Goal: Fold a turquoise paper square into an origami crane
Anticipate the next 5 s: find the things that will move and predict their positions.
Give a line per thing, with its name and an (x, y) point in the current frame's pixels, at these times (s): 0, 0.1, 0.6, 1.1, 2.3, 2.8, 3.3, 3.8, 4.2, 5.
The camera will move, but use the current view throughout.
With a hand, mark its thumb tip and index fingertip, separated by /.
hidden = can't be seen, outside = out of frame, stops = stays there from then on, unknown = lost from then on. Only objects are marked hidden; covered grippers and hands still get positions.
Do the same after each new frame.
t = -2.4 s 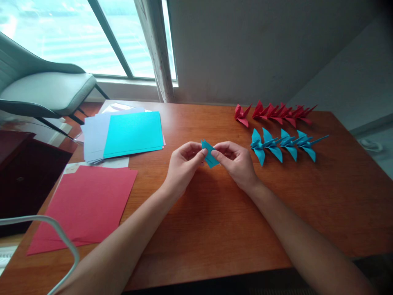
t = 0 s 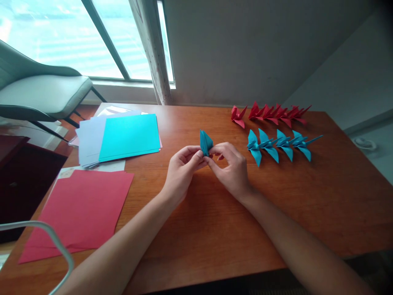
turquoise origami crane: (206, 144) (205, 144) (207, 147) (206, 146) (210, 152) (214, 160) (213, 169) (213, 162) (217, 161) (210, 151)
left hand: (206, 152)/(206, 150) (208, 153)/(207, 151) (209, 154)/(208, 152) (210, 155)/(207, 154) (216, 165)/(210, 164) (216, 168)/(212, 169) (222, 167)/(216, 176) (222, 168)/(217, 173) (221, 165)/(219, 171) (207, 161)/(212, 156)
right hand: (208, 157)/(208, 156) (210, 155)/(210, 155) (207, 157)/(208, 155) (208, 155)/(206, 154) (209, 155)/(208, 152) (213, 149)/(214, 151) (210, 154)/(213, 161) (212, 151)/(215, 154) (220, 146)/(218, 153) (214, 148)/(215, 156)

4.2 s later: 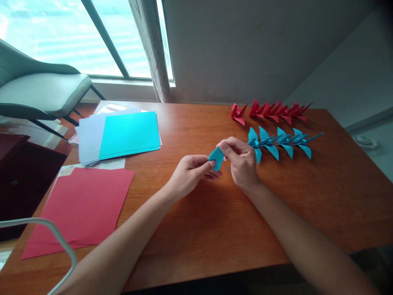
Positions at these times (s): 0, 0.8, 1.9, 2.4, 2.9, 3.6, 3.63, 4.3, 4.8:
turquoise origami crane: (217, 158) (210, 149) (206, 149) (202, 152) (205, 148) (203, 150) (204, 150) (208, 149) (204, 150)
left hand: (220, 162)/(219, 168) (207, 158)/(212, 153) (205, 148)/(209, 152) (208, 155)/(207, 149) (202, 156)/(206, 156) (200, 158)/(203, 153) (201, 157)/(203, 153) (209, 153)/(210, 152) (207, 154)/(209, 150)
right hand: (220, 143)/(218, 150) (214, 145)/(215, 153) (212, 152)/(204, 148) (209, 155)/(201, 151) (212, 151)/(208, 144) (211, 156)/(204, 151) (212, 155)/(205, 151) (213, 153)/(207, 149) (211, 156)/(204, 150)

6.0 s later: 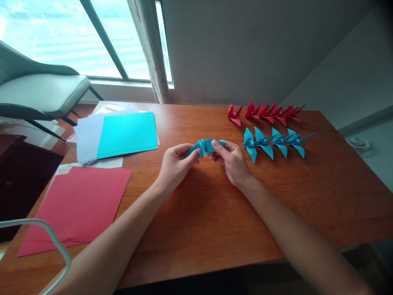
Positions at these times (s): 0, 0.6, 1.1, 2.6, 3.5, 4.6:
turquoise origami crane: (203, 147) (203, 143) (200, 142) (207, 150) (210, 161) (209, 163)
left hand: (203, 151)/(202, 158) (195, 142)/(194, 145) (190, 138)/(186, 142) (192, 140)/(190, 146) (193, 144)/(194, 150) (199, 146)/(196, 154)
right hand: (212, 142)/(208, 153) (215, 140)/(213, 146) (213, 142)/(210, 146) (223, 135)/(221, 141) (222, 139)/(222, 144) (216, 142)/(217, 149)

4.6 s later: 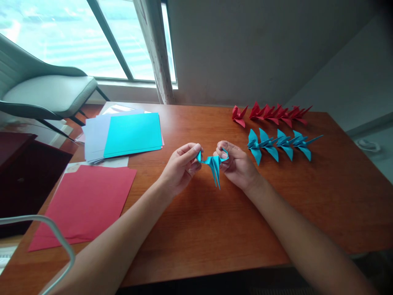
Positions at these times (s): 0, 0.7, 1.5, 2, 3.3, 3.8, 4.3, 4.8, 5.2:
turquoise origami crane: (214, 164) (208, 146) (216, 146) (214, 142) (211, 143) (215, 156) (213, 146) (212, 145) (216, 151)
left hand: (204, 147)/(201, 155) (206, 148)/(201, 145) (207, 151)/(206, 158) (202, 147)/(201, 151) (204, 148)/(206, 151) (209, 158)/(203, 169) (207, 150)/(206, 155) (206, 149)/(205, 155) (209, 154)/(205, 164)
right hand: (221, 144)/(221, 151) (222, 140)/(226, 139) (229, 134)/(232, 144) (229, 134)/(233, 142) (226, 137)/(224, 144) (221, 141)/(227, 151) (229, 135)/(228, 146) (228, 135)/(230, 147) (228, 135)/(231, 149)

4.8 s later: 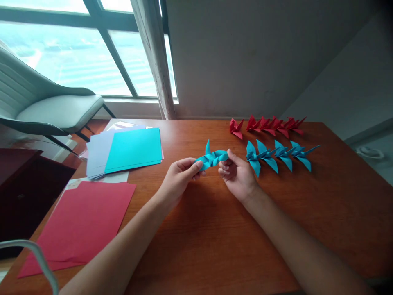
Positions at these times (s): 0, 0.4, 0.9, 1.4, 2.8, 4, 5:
turquoise origami crane: (211, 159) (215, 164) (216, 165) (209, 158) (209, 159) (212, 170) (207, 161)
left hand: (205, 163)/(204, 168) (207, 168)/(204, 178) (208, 170)/(204, 180) (203, 162)/(202, 168) (195, 156)/(192, 157) (197, 159)/(197, 155) (192, 158)/(191, 152)
right hand: (226, 149)/(228, 160) (226, 148)/(230, 162) (226, 150)/(231, 163) (224, 149)/(224, 154) (224, 151)/(221, 155) (221, 154)/(220, 149) (223, 153)/(222, 149)

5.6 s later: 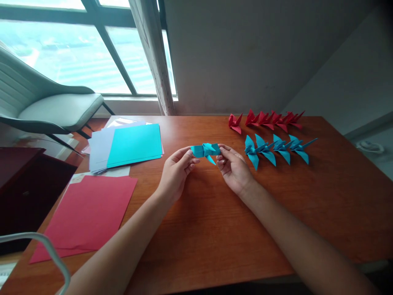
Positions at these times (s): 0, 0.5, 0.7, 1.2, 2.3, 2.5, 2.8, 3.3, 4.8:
turquoise origami crane: (207, 152) (205, 152) (206, 151) (212, 156) (208, 155) (207, 155) (211, 158) (214, 160) (212, 158)
left hand: (195, 151)/(195, 148) (199, 154)/(198, 160) (199, 154)/(199, 158) (208, 164)/(209, 167) (213, 169)/(212, 168) (212, 168)/(212, 168) (215, 174)/(216, 173) (220, 177)/(221, 177) (215, 173)/(216, 173)
right hand: (220, 148)/(221, 146) (222, 149)/(218, 143) (221, 156)/(212, 145) (212, 154)/(213, 167) (204, 161)/(210, 171) (203, 164)/(207, 171) (206, 161)/(210, 171) (208, 161)/(214, 168) (210, 160)/(216, 169)

